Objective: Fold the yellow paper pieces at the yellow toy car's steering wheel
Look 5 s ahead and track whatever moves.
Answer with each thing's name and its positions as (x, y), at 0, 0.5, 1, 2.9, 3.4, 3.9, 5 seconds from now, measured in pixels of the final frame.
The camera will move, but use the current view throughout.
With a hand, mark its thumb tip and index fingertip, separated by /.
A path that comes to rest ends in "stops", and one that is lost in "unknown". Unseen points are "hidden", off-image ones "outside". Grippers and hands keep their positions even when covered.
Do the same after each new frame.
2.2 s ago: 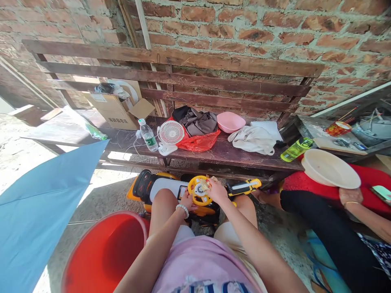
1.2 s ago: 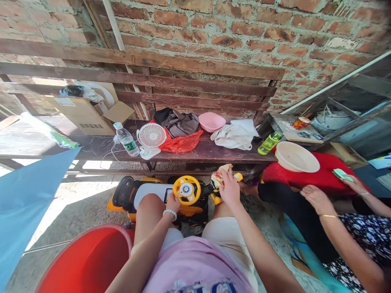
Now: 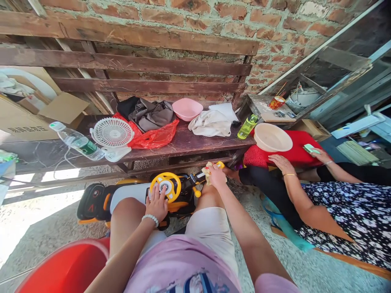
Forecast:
yellow patterned cloth: (210, 171) (198, 177) (216, 168) (207, 177) (208, 178) (218, 174) hidden
right hand: (210, 174)/(207, 167) (203, 184)/(196, 175) (215, 174)/(217, 165) (205, 178)/(203, 175) (204, 178)/(203, 173) (218, 176)/(217, 167) unknown

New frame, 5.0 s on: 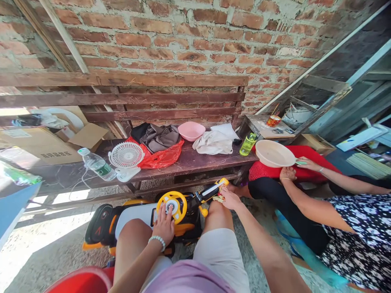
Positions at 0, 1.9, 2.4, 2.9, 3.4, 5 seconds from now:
yellow patterned cloth: hidden hidden (207, 208) (206, 204) (207, 206) (202, 199)

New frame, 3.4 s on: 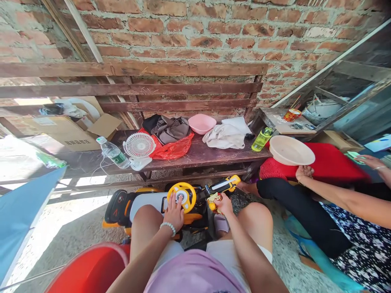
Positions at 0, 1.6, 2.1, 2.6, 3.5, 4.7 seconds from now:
yellow patterned cloth: (214, 199) (211, 192) (204, 189) (202, 189) (199, 188) (208, 193)
right hand: (215, 199)/(218, 198) (213, 192)/(206, 186) (206, 187)/(207, 187) unknown

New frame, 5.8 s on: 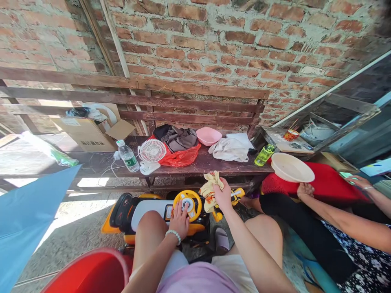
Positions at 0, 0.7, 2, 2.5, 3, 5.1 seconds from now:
yellow patterned cloth: (211, 190) (212, 211) (203, 220) (202, 223) (195, 232) (202, 225)
right hand: (216, 182)/(215, 177) (207, 217)/(202, 207) (208, 212)/(207, 211) (209, 208)/(199, 214) (195, 221)/(197, 219) (200, 226)/(200, 221)

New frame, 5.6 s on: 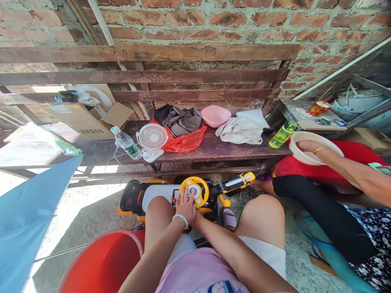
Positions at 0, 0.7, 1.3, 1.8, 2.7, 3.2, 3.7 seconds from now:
yellow patterned cloth: (206, 213) (203, 218) (222, 197) (219, 197) (196, 191) (203, 196) (205, 202)
right hand: (181, 208)/(182, 202) (209, 219)/(205, 219) (212, 201)/(206, 192) (209, 203)/(202, 195) (195, 184)/(192, 174) (205, 192)/(206, 183) (206, 198)/(207, 187)

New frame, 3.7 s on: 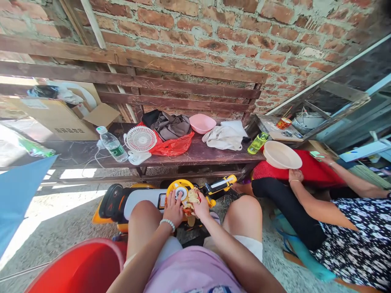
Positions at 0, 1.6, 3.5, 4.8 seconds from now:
yellow patterned cloth: (191, 203) (189, 198) hidden (181, 226)

